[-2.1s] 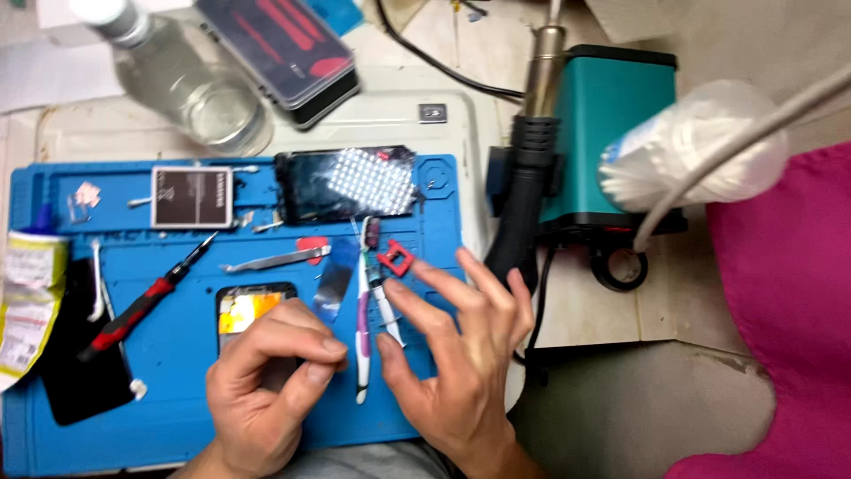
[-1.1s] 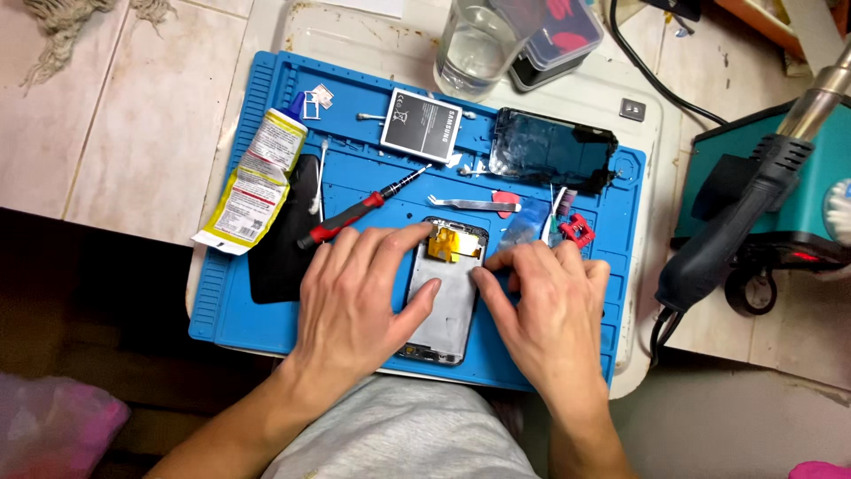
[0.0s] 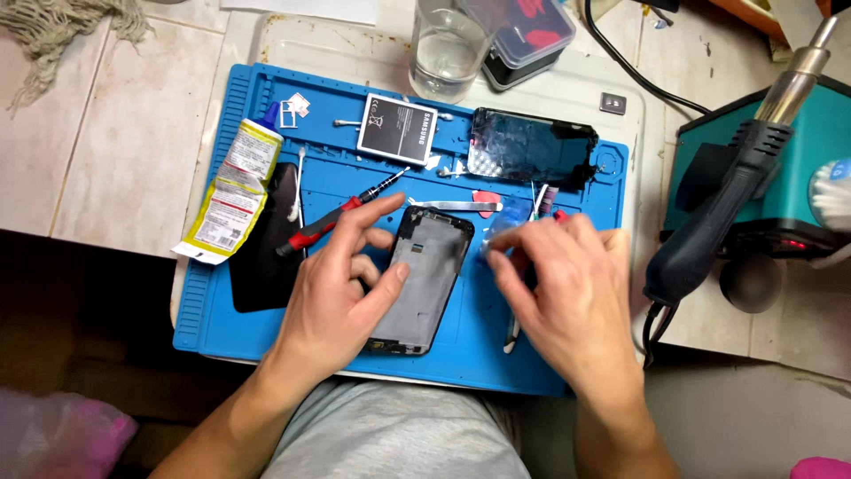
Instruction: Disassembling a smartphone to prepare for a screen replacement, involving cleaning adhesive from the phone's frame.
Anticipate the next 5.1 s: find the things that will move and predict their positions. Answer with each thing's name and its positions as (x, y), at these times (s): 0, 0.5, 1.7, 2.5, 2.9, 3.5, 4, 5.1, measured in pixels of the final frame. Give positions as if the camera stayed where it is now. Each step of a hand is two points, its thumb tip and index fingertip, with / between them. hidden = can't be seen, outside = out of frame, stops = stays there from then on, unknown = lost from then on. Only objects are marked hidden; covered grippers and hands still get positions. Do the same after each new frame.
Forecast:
phone frame with orange flex cable: (420, 282) (422, 280) (432, 284) (398, 305) (395, 301) (402, 302) (419, 310) (421, 302)
metal tweezers: (455, 205) (455, 205) (455, 205) (455, 205) (455, 205) (446, 224) (500, 268) (491, 273)
left hand: (399, 271)/(399, 201) (402, 255)/(409, 187) (428, 289)/(414, 184) (397, 260)/(382, 192) (394, 259)/(378, 194) (398, 250)/(396, 192) (422, 259)/(424, 198) (415, 253)/(419, 205)
right hand: (490, 256)/(503, 255) (470, 257)/(475, 254) (466, 252)/(480, 285) (443, 295)/(468, 296) (434, 273)/(455, 279) (446, 228)/(463, 220) (497, 276)/(499, 254) (474, 270)/(483, 274)

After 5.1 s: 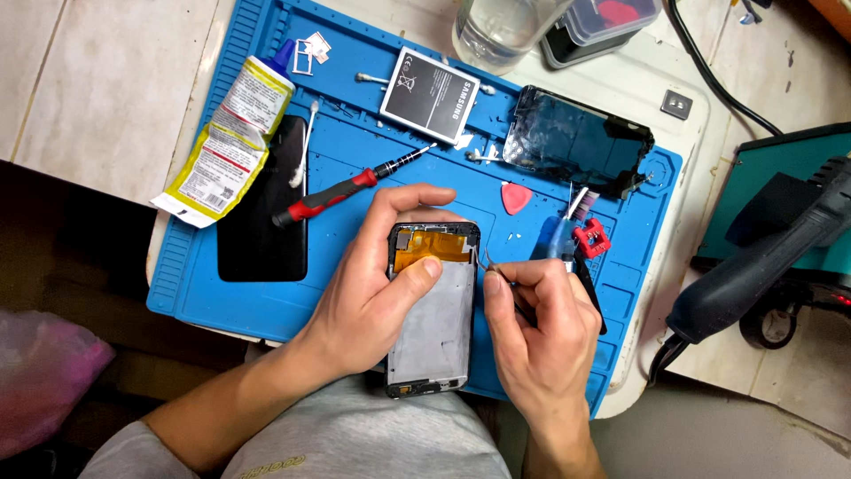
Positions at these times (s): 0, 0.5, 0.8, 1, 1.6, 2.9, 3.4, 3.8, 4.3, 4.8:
metal tweezers: (512, 283) (513, 287) (511, 288) (511, 285) (516, 292) (525, 288) (497, 267) (505, 264) (536, 291) (528, 294)
left hand: (437, 259)/(447, 200) (436, 257)/(445, 198) (438, 256)/(446, 197) (439, 259)/(448, 200) (438, 262)/(449, 195) (437, 265)/(449, 201) (439, 269)/(449, 202) (439, 267)/(447, 202) (457, 282)/(471, 222) (455, 260)/(475, 225)
right hand: (494, 278)/(502, 283) (496, 278)/(504, 286) (492, 275)/(499, 283) (492, 268)/(501, 275) (499, 280)/(505, 286) (500, 276)/(502, 261) (497, 267)/(501, 278) (511, 267)/(509, 276) (518, 282)/(521, 268) (500, 290)/(509, 277)

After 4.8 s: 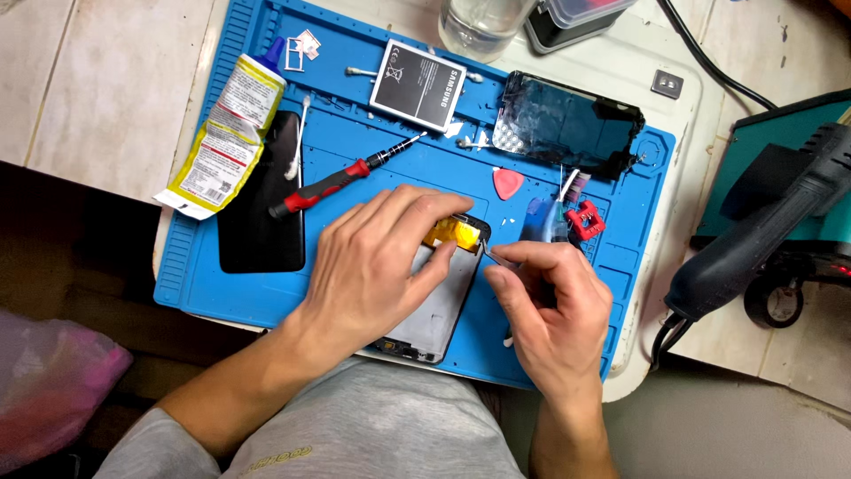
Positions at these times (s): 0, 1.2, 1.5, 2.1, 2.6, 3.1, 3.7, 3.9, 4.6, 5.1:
metal tweezers: (520, 271) (485, 296) (482, 297) (532, 307) (521, 291) (526, 287) (524, 283) stops
left hand: (446, 241)/(463, 205) (458, 284)/(446, 294) (452, 285)/(435, 301) (396, 220)/(397, 241) (471, 272)/(453, 270) (432, 236)/(412, 250) (442, 233)/(410, 241) (442, 234)/(409, 242) (448, 238)/(409, 250) (407, 231)/(390, 242)
right hand: (492, 269)/(500, 256) (488, 300)/(480, 292) (494, 295)/(487, 309) (539, 312)/(544, 304) (502, 294)/(516, 286) (506, 285)/(518, 282) (503, 282)/(517, 279) stops

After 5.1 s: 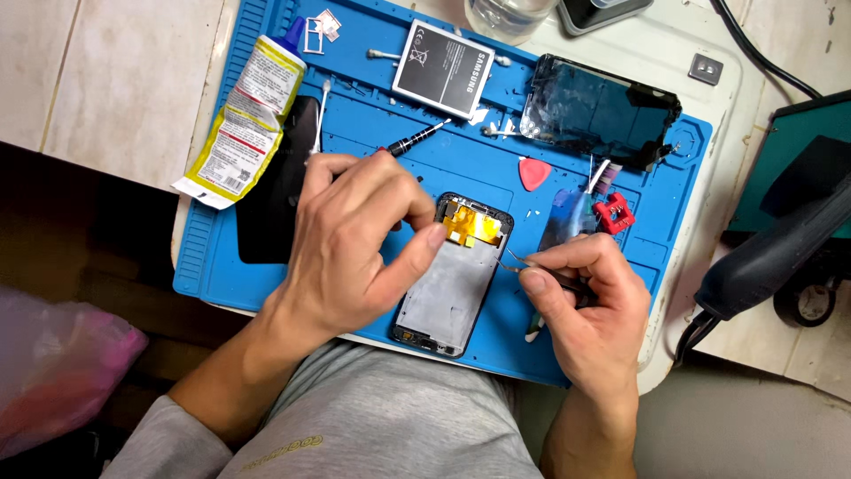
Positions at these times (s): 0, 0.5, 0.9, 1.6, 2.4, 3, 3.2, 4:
metal tweezers: (548, 274) (546, 273) (546, 273) (549, 274) (527, 287) (502, 283) stops
left hand: (439, 223)/(420, 234) (465, 224)/(435, 233) (471, 233)/(441, 234) (475, 239)/(433, 234) (485, 272)/(446, 258) (484, 270)/(458, 257) (487, 271)/(460, 256) (490, 277)/(473, 261)
right hand: (527, 272)/(541, 268) (527, 272)/(539, 268) (526, 271)/(538, 266) (526, 271)/(525, 263) (497, 304)/(511, 269) (494, 294)/(501, 275) (494, 288)/(500, 274) (512, 288)/(515, 280)

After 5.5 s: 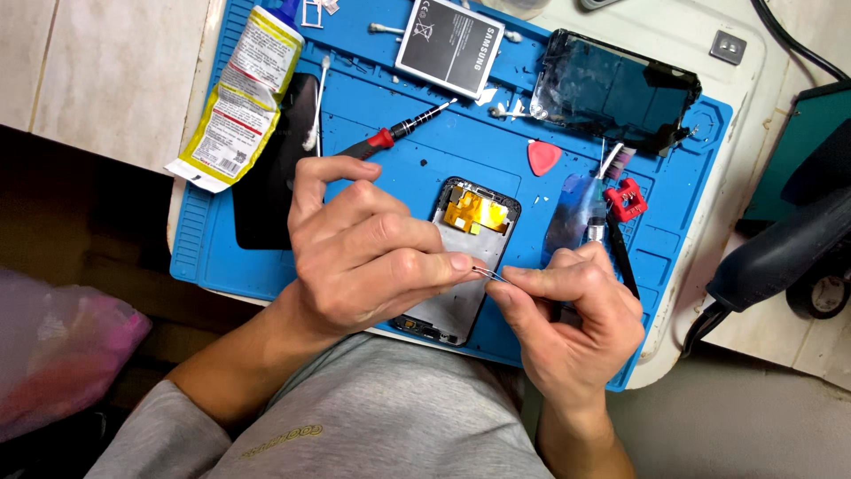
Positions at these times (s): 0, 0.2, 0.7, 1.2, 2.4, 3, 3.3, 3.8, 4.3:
metal tweezers: (501, 279) (504, 279) (507, 285) (539, 292) (535, 284) (546, 274) (507, 279) (509, 278) (499, 275)
left hand: (481, 257)/(459, 260) (486, 272)/(469, 252) (481, 273)/(473, 271) (486, 297)/(486, 256) (433, 204)/(423, 214) (455, 210)/(425, 225) (452, 216)/(424, 229) (451, 214)/(424, 230) (483, 259)/(469, 246)
right hand: (494, 285)/(516, 276) (496, 288)/(519, 275) (494, 287)/(512, 279) (497, 293)/(524, 272) (498, 281)/(523, 261) (521, 269)/(526, 250) (481, 278)/(492, 267) (481, 268)/(490, 267) (498, 272)/(503, 275)

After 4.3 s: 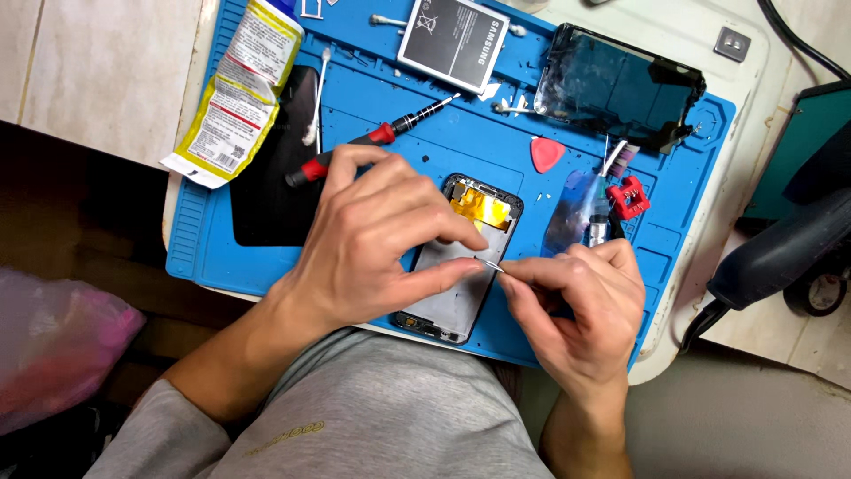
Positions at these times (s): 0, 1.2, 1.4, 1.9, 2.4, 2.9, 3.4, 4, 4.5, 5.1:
metal tweezers: (505, 273) (534, 288) (533, 288) (523, 287) (528, 282) (524, 280) (531, 295) (462, 169) (429, 189) (441, 157)
small syringe: (598, 230) (598, 230) (598, 230) (598, 230) (598, 230) (598, 230) (598, 230) (598, 230) (598, 230) (609, 269)
left hand: (491, 257)/(477, 243) (480, 266)/(483, 238) (470, 261)/(483, 239) (462, 244)/(466, 242) (426, 167)/(427, 160) (452, 189)/(451, 184) (503, 296)/(497, 253) (426, 197)/(413, 205) (432, 234)/(419, 243) (455, 325)/(492, 187)
right hand: (505, 270)/(510, 273) (503, 286)/(522, 267) (499, 284)/(519, 266) (493, 286)/(508, 263) (498, 285)/(515, 260) (496, 278)/(510, 263) (500, 289)/(525, 281) (563, 254)/(608, 235) (586, 262)/(621, 233) (604, 283)/(627, 252)

